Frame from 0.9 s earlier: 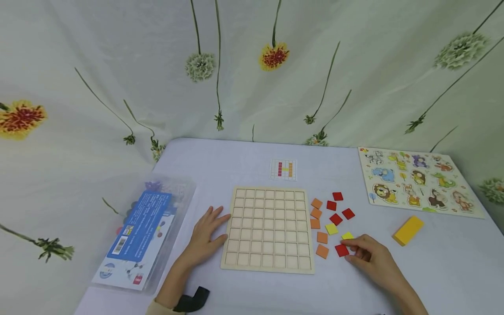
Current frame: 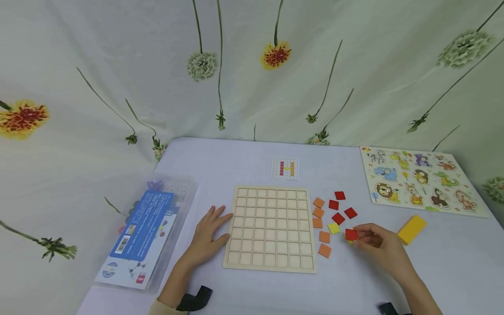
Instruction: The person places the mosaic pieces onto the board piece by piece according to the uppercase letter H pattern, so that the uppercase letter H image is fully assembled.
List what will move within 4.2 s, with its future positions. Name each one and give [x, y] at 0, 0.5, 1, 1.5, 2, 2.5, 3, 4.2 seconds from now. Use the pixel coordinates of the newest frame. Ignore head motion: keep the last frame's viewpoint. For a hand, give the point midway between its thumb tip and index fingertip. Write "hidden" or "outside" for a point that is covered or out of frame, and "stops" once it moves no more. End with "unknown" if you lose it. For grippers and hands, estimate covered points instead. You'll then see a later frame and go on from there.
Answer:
red square tile: [351, 234] [317, 202] [270, 197] [262, 202] stops
right hand: [342, 235] [309, 203] [264, 198] [254, 202] [261, 200] [321, 192] [341, 200] [340, 212]

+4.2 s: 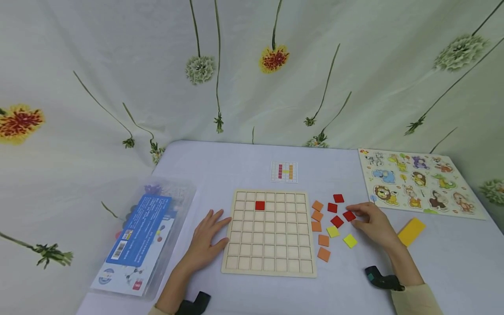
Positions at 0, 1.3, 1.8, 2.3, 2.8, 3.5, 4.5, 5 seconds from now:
red square tile: [349, 215] [330, 193] [279, 200] [260, 214] stops
right hand: [339, 215] [321, 194] [271, 200] [251, 214] [249, 216] [279, 207] [329, 219] [328, 221]

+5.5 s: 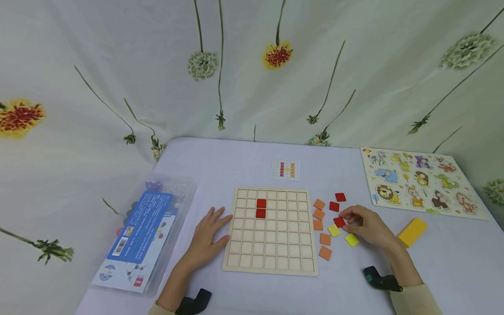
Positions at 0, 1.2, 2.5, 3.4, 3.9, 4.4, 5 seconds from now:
red square tile: [339, 222] [316, 203] [260, 223] stops
right hand: [331, 221] [309, 204] [253, 225] [308, 199] [328, 199] [327, 205] [326, 209]

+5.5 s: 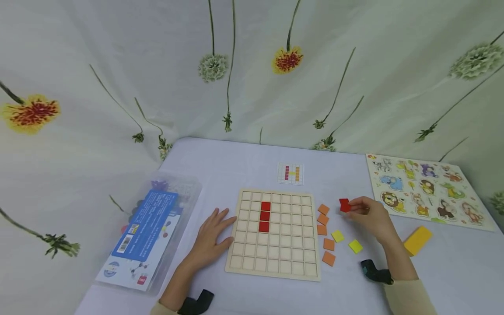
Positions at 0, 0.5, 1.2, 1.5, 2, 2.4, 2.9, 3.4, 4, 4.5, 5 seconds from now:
red square tile: [346, 207] [321, 207] [268, 228] [265, 234] [263, 237] stops
right hand: [336, 209] [312, 208] [261, 229] [257, 235] [255, 239] [255, 239] [275, 223] [328, 194] [337, 195] [335, 198] [336, 202]

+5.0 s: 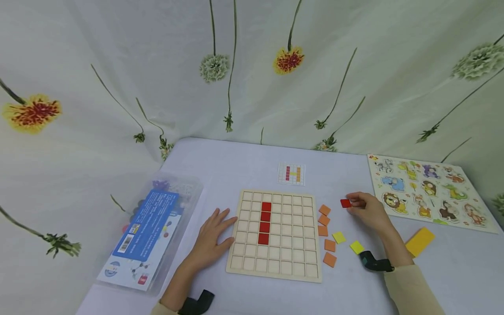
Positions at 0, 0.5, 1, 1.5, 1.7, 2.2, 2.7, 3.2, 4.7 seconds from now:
red square tile: [346, 203] [345, 202] [334, 206] [295, 228] [279, 238] [263, 250] stops
right hand: [337, 203] [337, 203] [325, 207] [288, 229] [273, 239] [255, 251] [254, 252] [289, 238] [345, 247]

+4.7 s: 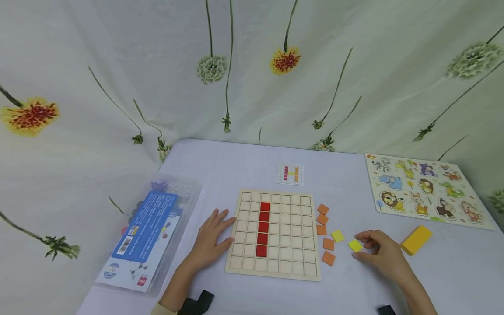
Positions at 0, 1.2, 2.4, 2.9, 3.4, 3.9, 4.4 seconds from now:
yellow square tile: [355, 246] [351, 233] [275, 227] stops
right hand: [344, 246] [342, 235] [266, 229] [268, 229] [309, 224] [329, 228] [327, 233]

